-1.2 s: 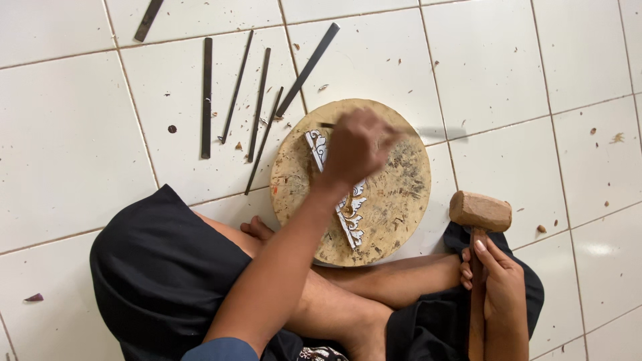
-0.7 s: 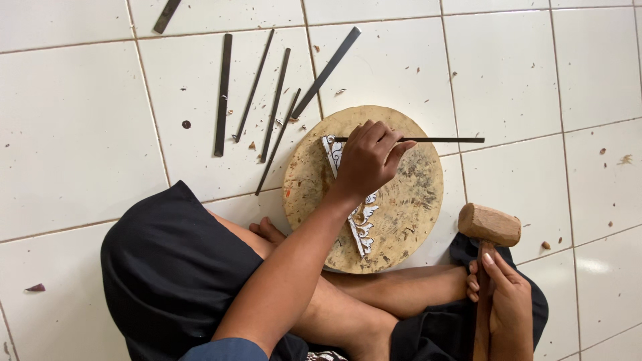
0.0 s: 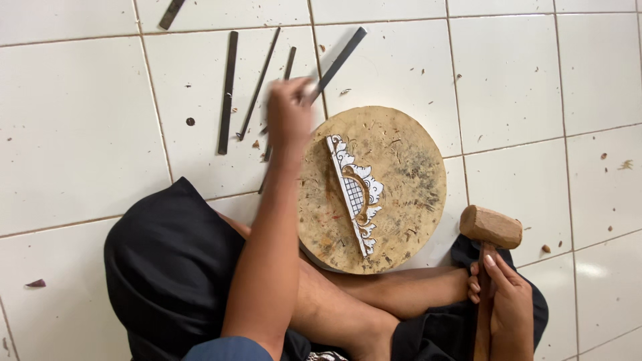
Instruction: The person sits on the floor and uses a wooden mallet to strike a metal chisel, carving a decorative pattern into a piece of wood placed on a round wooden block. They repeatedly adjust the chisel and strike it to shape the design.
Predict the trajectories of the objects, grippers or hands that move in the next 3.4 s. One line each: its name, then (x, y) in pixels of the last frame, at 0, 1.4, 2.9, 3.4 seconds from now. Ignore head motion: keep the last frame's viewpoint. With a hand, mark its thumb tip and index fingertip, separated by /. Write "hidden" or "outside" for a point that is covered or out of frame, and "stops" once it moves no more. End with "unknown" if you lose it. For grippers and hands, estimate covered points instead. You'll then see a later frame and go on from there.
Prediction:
wooden mallet: (488, 265) (487, 266) (468, 247) (468, 247)
carved wood piece with white pattern: (354, 195) (354, 195) (376, 203) (376, 201)
long thin metal chisel: (291, 105) (264, 96) stops
slender metal chisel: (267, 174) (323, 113) (307, 147) (311, 134)
left hand: (311, 88)/(310, 73) (334, 117)/(319, 117) (330, 147)/(325, 139) (327, 144)/(320, 136)
right hand: (486, 257)/(480, 251) (484, 256)/(478, 250) (365, 242)/(394, 221) (377, 247)/(397, 235)

